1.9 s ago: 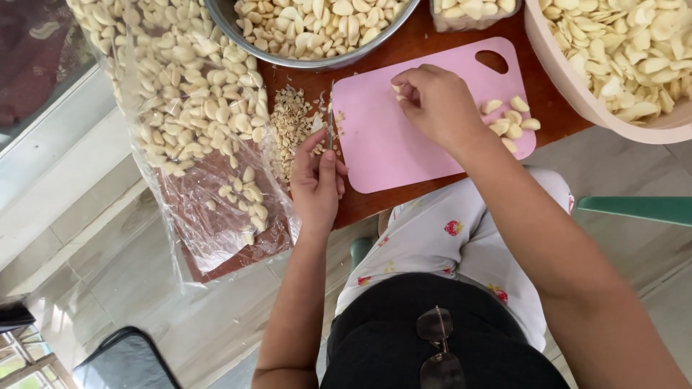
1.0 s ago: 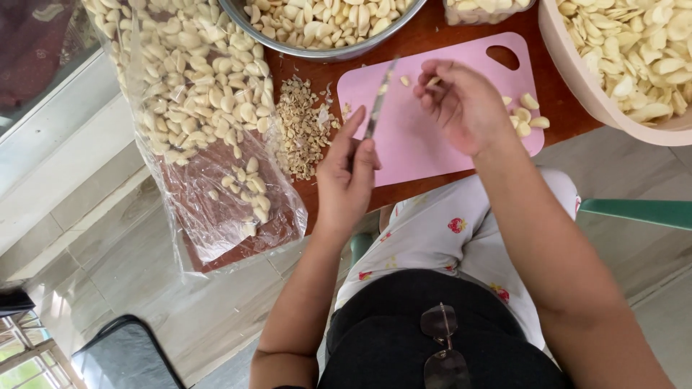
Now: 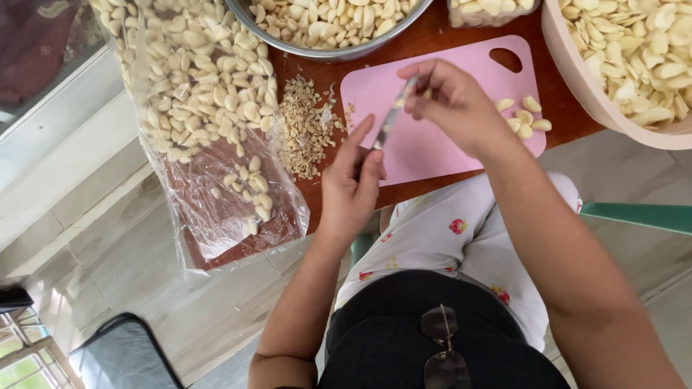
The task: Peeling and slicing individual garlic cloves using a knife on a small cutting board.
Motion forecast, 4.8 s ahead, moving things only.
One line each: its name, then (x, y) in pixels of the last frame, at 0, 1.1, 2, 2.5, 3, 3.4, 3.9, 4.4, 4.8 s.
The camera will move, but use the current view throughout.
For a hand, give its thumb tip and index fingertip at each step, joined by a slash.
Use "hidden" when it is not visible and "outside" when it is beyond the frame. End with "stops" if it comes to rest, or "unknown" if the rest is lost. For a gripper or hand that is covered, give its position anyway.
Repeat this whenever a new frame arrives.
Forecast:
small knife with dark blue handle: (382, 137) (410, 139) (472, 143) (480, 135) (513, 130) (488, 105) (387, 116) (358, 129) (415, 127)
left hand: (378, 156)/(369, 121) (404, 155)/(400, 120) (462, 161)/(471, 126) (478, 133)/(481, 110) (505, 145)/(512, 113) (481, 117)/(490, 90) (386, 121)/(386, 101) (357, 140)/(356, 115) (417, 141)/(410, 102)
right hand: (411, 104)/(400, 78) (438, 98)/(433, 91) (465, 125)/(464, 122) (491, 114)/(484, 111) (507, 113)/(501, 110) (499, 95)/(496, 90) (407, 27)/(402, 3) (449, 96)/(434, 90) (439, 89)/(428, 73)

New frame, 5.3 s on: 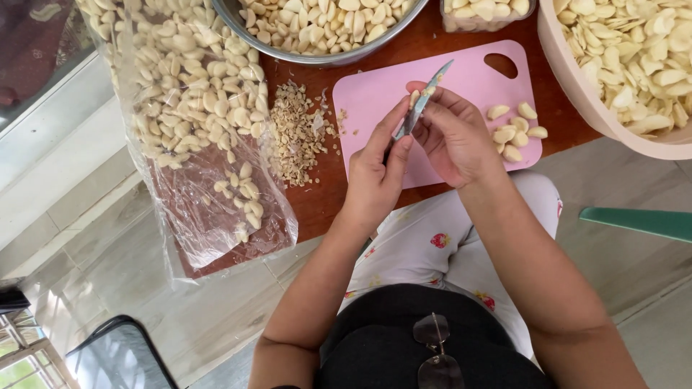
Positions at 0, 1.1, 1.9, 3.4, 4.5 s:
small knife with dark blue handle: (407, 125) (310, 126) (307, 137) (309, 139) (393, 152)
small peeled garlic clove: (442, 106) (442, 106) (442, 106) (427, 108) (409, 117)
left hand: (406, 138)/(406, 100) (312, 142)/(312, 127) (317, 146)/(293, 116) (317, 149)/(299, 119) (395, 167)/(394, 130)
right hand: (418, 102)/(414, 88) (430, 14)/outside outside (429, 116)/(427, 104) (397, 136)/(405, 122)

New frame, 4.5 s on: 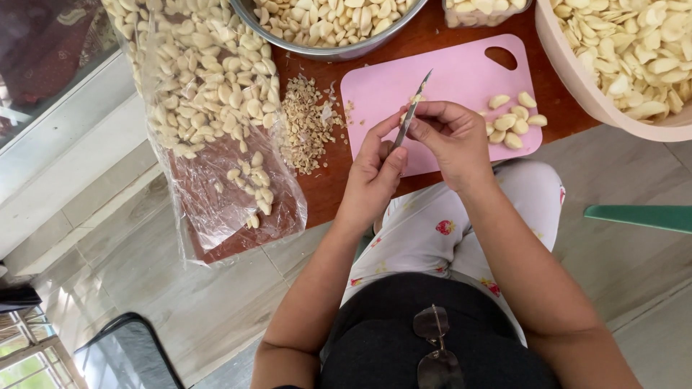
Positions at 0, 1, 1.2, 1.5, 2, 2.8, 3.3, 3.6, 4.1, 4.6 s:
small knife with dark blue handle: (400, 134) (349, 133) (331, 128) (326, 130) (326, 136) (359, 130) (355, 147) (330, 166) (338, 165) (406, 127)
slim peeled garlic clove: (423, 95) (423, 95) (423, 95) (422, 94) (384, 108) hidden hidden hidden hidden hidden
left hand: (402, 149)/(400, 113) (350, 143)/(350, 123) (337, 137)/(337, 125) (332, 139)/(310, 108) (324, 145)/(308, 119) (364, 142)/(341, 104) (360, 163)/(332, 115) (335, 188)/(302, 144) (332, 180)/(331, 169) (402, 148)/(409, 123)
right hand: (404, 119)/(411, 107) (434, 112)/(432, 97) (452, 109)/(452, 104) (429, 100)/(419, 93) (381, 115)/(372, 110) (432, 113)/(431, 86) (367, 118)/(375, 80) (346, 100)/(341, 76) (384, 136)/(361, 127) (532, 102)/(510, 89)

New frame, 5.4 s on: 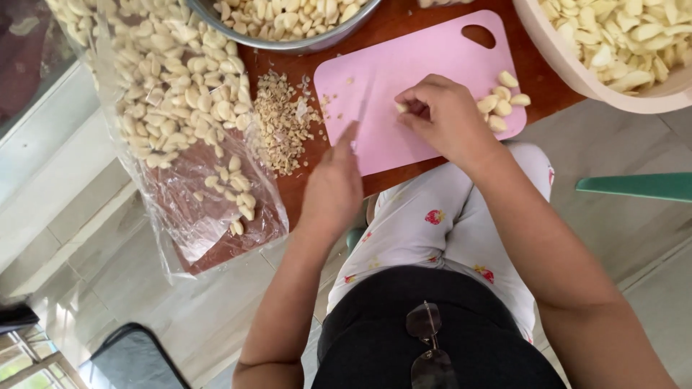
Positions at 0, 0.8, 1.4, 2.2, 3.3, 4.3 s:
small knife with dark blue handle: (358, 128) (374, 150) (371, 149) (357, 121) (335, 125) (348, 128)
left hand: (354, 162)/(355, 127) (369, 172)/(371, 140) (365, 171)/(368, 141) (365, 139)/(360, 118) (347, 148)/(345, 136) (354, 148)/(356, 133)
right hand: (405, 119)/(399, 102) (401, 122)/(394, 104) (400, 119)/(388, 108) (402, 126)/(398, 118) (395, 130)/(394, 127) (394, 128)/(389, 122)

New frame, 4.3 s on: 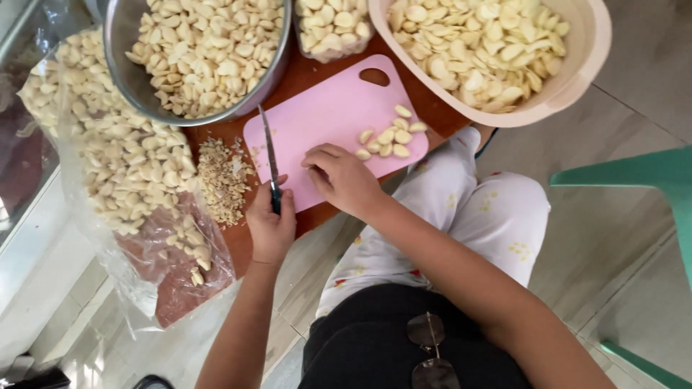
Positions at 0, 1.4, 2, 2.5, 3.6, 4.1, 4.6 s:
small knife with dark blue handle: (274, 176) (292, 188) (293, 185) (294, 180) (293, 182) (295, 187) (292, 189)
left hand: (283, 192)/(282, 179) (291, 233)/(286, 197) (292, 230)/(287, 192) (295, 226)/(289, 187) (293, 227)/(289, 189) (295, 233)/(291, 194) (292, 235)/(287, 198)

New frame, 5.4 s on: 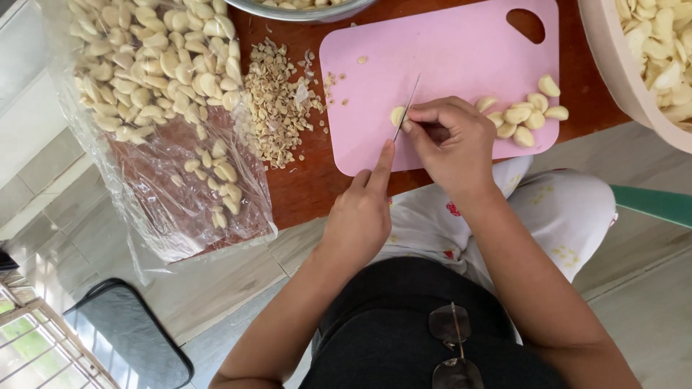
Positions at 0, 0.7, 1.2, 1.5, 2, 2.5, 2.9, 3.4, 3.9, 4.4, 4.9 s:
small knife with dark blue handle: (395, 137) (388, 152) (391, 147) (398, 135) (388, 152) (391, 149) (398, 135) (387, 154) (391, 153) (395, 140) (387, 158)
left hand: (380, 196)/(390, 144) (369, 208)/(381, 162) (375, 204)/(386, 156) (381, 198)/(390, 142) (370, 207)/(382, 160) (373, 204)/(385, 158) (382, 197)/(391, 143) (368, 211)/(380, 164) (374, 208)/(385, 160) (377, 201)/(389, 149) (369, 215)/(382, 166)

